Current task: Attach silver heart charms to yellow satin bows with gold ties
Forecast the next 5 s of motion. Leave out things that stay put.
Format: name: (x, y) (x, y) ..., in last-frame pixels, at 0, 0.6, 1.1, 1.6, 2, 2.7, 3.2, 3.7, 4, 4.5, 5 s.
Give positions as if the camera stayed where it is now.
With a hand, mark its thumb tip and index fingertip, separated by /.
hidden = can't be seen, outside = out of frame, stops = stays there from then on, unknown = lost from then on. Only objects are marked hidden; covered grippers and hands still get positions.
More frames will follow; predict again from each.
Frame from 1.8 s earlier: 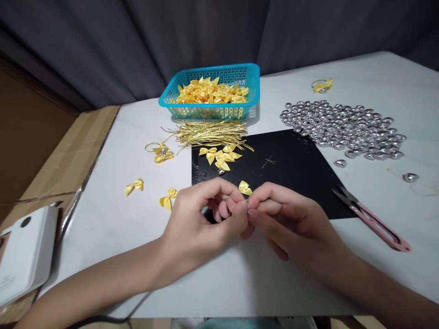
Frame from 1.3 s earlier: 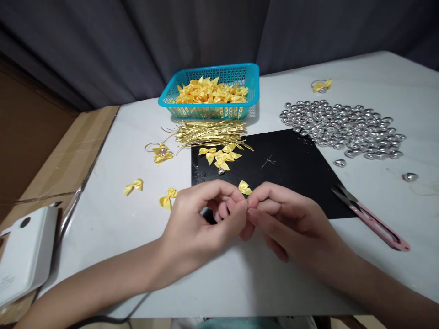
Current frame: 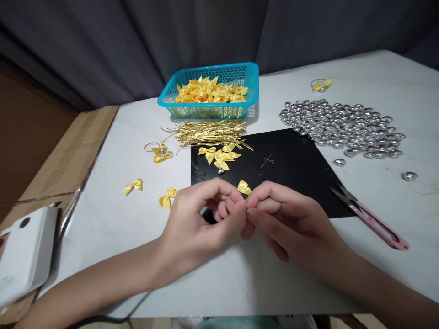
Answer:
left hand: (247, 204)/(243, 213) (246, 204)/(242, 213) (250, 203)/(245, 215) (247, 201)/(246, 211) (248, 203)/(249, 210) (252, 204)/(253, 219) (254, 208)/(256, 216) (249, 204)/(251, 208) (245, 201)/(246, 206) stops
right hand: (243, 205)/(250, 214) (242, 205)/(250, 215) (243, 206)/(250, 216) (242, 207)/(250, 214) (248, 207)/(253, 213) (257, 210)/(255, 209) (258, 200)/(261, 223) (255, 196)/(256, 213) (262, 191)/(255, 205) (253, 196)/(255, 209) (250, 194)/(250, 200)

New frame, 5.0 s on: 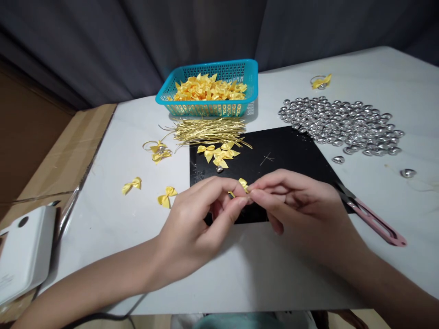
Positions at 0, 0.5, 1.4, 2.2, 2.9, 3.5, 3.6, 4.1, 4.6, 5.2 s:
thin gold tie: (244, 196) (244, 193) (239, 204) (241, 204) (245, 206) stops
right hand: (249, 191)/(248, 197) (245, 201)/(241, 205) (240, 212)/(239, 224) (239, 210)/(242, 223) (235, 218)/(241, 225) (237, 214)/(241, 224) (236, 215)/(240, 224) (239, 214)/(244, 228) stops

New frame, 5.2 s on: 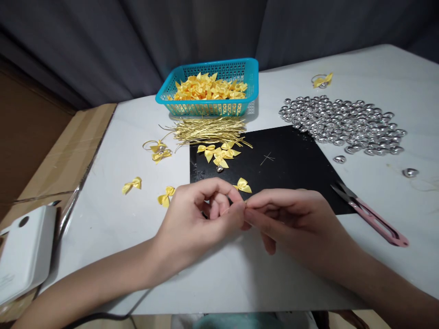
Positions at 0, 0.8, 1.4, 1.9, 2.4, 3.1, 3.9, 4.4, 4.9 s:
thin gold tie: (245, 206) (245, 206) (242, 193) (248, 200) (249, 195) (246, 200) (247, 198) (238, 198) (242, 197)
left hand: (237, 207)/(239, 211) (239, 209)/(240, 213) (243, 194)/(240, 207) (250, 196)/(243, 212) (232, 203)/(244, 204) (241, 202)/(241, 208) (236, 205)/(241, 204) (237, 204)/(238, 202) (239, 203)/(241, 201)
right hand: (240, 212)/(241, 227) (242, 214)/(244, 230) (254, 193)/(250, 194) (253, 200)/(248, 206) (250, 195)/(254, 205) (253, 200)/(248, 206) (254, 194)/(251, 204) (247, 197)/(240, 195) (242, 203)/(251, 214)

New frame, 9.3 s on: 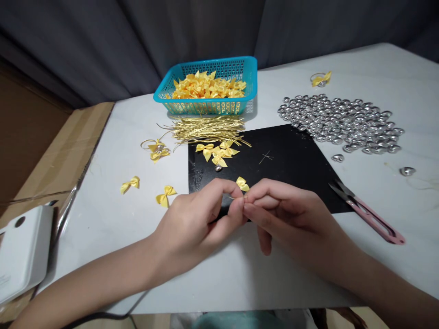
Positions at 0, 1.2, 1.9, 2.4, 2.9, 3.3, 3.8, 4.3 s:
thin gold tie: (239, 197) (240, 198) (236, 195) (258, 211) (284, 231) (313, 252) (325, 251) (314, 224)
left hand: (238, 203)/(238, 204) (237, 203)/(239, 204) (232, 198)/(230, 200) unknown
right hand: (238, 206)/(248, 217) (240, 204)/(251, 218) (246, 191)/(243, 200) (308, 181)/(300, 160) outside outside/(425, 223) outside (389, 267)/(375, 260)

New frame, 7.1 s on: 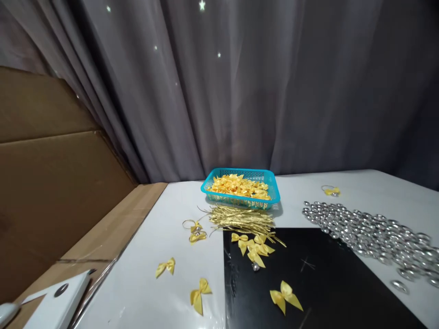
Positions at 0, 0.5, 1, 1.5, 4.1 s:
thin gold tie: hidden hidden (281, 309) (293, 314) hidden

